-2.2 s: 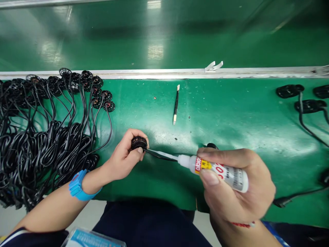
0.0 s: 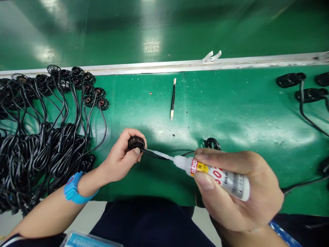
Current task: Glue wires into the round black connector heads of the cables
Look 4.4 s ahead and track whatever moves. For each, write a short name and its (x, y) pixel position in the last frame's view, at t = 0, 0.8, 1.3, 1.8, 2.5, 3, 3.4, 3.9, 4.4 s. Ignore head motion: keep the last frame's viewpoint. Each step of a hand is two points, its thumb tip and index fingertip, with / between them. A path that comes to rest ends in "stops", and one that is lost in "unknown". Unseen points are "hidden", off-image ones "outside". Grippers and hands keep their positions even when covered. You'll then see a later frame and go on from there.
white glue bottle with thin nozzle: (216, 176) (234, 158) (179, 101) (154, 82) stops
black coiled cable with round connector head: (136, 143) (134, 142) (133, 140) (131, 137) (132, 144) (131, 145) (132, 143) (131, 140) (136, 144)
left hand: (139, 148)/(143, 140) (138, 145)/(140, 139) (137, 142)/(138, 136) (134, 142)/(136, 133) (134, 147)/(138, 142) (141, 149)/(139, 144) (141, 151)/(136, 137) (142, 145)/(139, 130) (143, 151)/(141, 138)
right hand: (190, 171)/(197, 158) (225, 149)/(229, 144) (175, 104)/(178, 95) (149, 88)/(156, 73) (140, 150)/(145, 152) (138, 153)/(145, 154) (138, 148)/(146, 149) (137, 149)/(145, 150) (168, 113)/(171, 106)

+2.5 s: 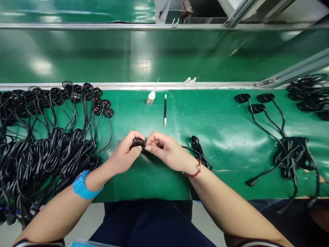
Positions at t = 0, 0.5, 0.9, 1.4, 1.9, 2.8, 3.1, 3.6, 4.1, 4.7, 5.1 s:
thin black pick tool with white ends: (166, 110) (166, 110) (166, 110) (166, 110) (165, 109) (161, 131) (175, 124) (165, 146) (158, 154) (159, 151) (156, 157)
left hand: (139, 146)/(142, 143) (145, 146)/(143, 144) (145, 149)/(140, 139) (146, 144)/(142, 133) (146, 150)/(143, 140) (146, 151)/(144, 141) (147, 152)/(145, 142) (147, 147)/(145, 141) (146, 154)/(147, 147) (148, 151)/(146, 145) (149, 153)/(147, 147)
right hand: (145, 147)/(149, 149) (145, 148)/(148, 151) (144, 145)/(149, 148) (143, 146)/(148, 148) (163, 120)/(165, 115) (162, 130)/(155, 127) (169, 126)/(165, 125) (156, 147)/(153, 146) (148, 151)/(147, 155) (150, 152)/(148, 154) (145, 154)/(144, 158)

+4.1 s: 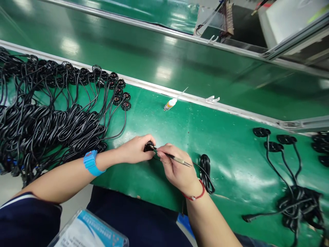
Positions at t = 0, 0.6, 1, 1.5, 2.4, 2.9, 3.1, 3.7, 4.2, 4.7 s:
thin black pick tool with white ends: (170, 156) (171, 154) (167, 158) (175, 154) (173, 153) (200, 154) (188, 136) (172, 122) stops
black coiled cable with round connector head: (149, 147) (149, 144) (150, 146) (149, 142) (149, 143) (151, 144) (150, 144) (149, 140) stops
left hand: (153, 153)/(155, 148) (156, 151)/(155, 145) (156, 153)/(155, 147) (156, 150)/(154, 144) (155, 150)/(154, 144) (155, 152)/(157, 142) (154, 151)/(158, 142) (154, 148)/(156, 138) (147, 150)/(154, 138) (148, 149)/(154, 139)
right hand: (161, 151)/(158, 154) (161, 152)/(160, 153) (156, 152)/(154, 156) (167, 153)/(163, 152) (163, 151)/(159, 152) (187, 148)/(183, 146) (183, 139)/(180, 130) (157, 150)/(157, 154) (155, 151)/(155, 155) (155, 152)/(153, 156)

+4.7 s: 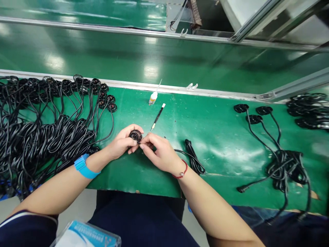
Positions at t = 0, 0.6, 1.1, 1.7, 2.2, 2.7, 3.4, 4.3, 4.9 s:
black coiled cable with round connector head: (135, 136) (132, 131) (136, 124) (134, 123) (132, 126) (214, 107) (240, 111) stops
black coiled cable with round connector head: (112, 108) (112, 108) (112, 108) (112, 108) (112, 108) (112, 108) (112, 104) (110, 123) (126, 134)
left hand: (136, 144)/(141, 133) (132, 142)/(137, 132) (130, 137)/(135, 130) (133, 134)/(135, 127) (149, 136)/(146, 129) (221, 124)/(214, 108) (90, 157)/(96, 153) (87, 159)/(87, 158) (125, 146)/(115, 129)
right hand: (143, 146)/(142, 149) (157, 130)/(155, 133) (169, 154)/(168, 150) (180, 171)/(183, 159) (202, 177)/(200, 165) (276, 188)/(273, 178) (164, 181)/(156, 177) (145, 183)/(140, 180) (181, 208)/(161, 181)

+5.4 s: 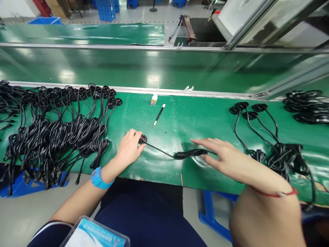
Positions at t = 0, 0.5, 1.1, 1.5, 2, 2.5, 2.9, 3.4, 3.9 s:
black coiled cable with round connector head: (142, 139) (141, 126) (139, 130) (139, 135) (138, 136) (141, 140) (140, 134) stops
left hand: (142, 144)/(142, 138) (144, 132)/(148, 122) (144, 130)/(148, 122) (144, 125)/(150, 130) (145, 126)/(149, 130) (149, 131)/(151, 136) (146, 130)/(150, 124) (147, 135)/(149, 125) (149, 137)/(149, 127)
right hand: (198, 155)/(189, 143) (154, 137)/(153, 135) (155, 134)/(153, 136) (153, 137)/(149, 133) (154, 138)/(148, 131) (155, 140)/(151, 141) (157, 137)/(155, 137) (154, 136)/(155, 137) (154, 135)/(155, 138)

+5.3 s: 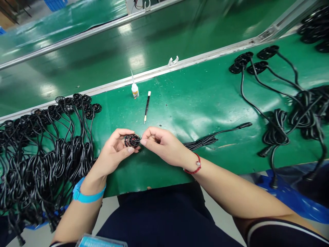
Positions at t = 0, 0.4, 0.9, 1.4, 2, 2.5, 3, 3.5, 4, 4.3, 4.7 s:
black coiled cable with round connector head: (133, 141) (133, 142) (133, 141) (133, 143) (135, 144) (135, 147) (134, 141) stops
left hand: (135, 148)/(133, 134) (135, 149)/(135, 134) (135, 148)/(135, 134) (135, 150)/(136, 136) (138, 151)/(137, 137) (137, 152)/(140, 140) (135, 148)/(135, 135) stops
right hand: (142, 141)/(145, 145) (143, 142)/(146, 145) (142, 145)/(145, 147) (141, 143)/(146, 146) (144, 143)/(142, 144) (146, 146)/(138, 149) (145, 141)/(145, 145) (143, 141)/(142, 144) (145, 140)/(144, 143) (147, 141)/(147, 145) (146, 140)/(147, 145)

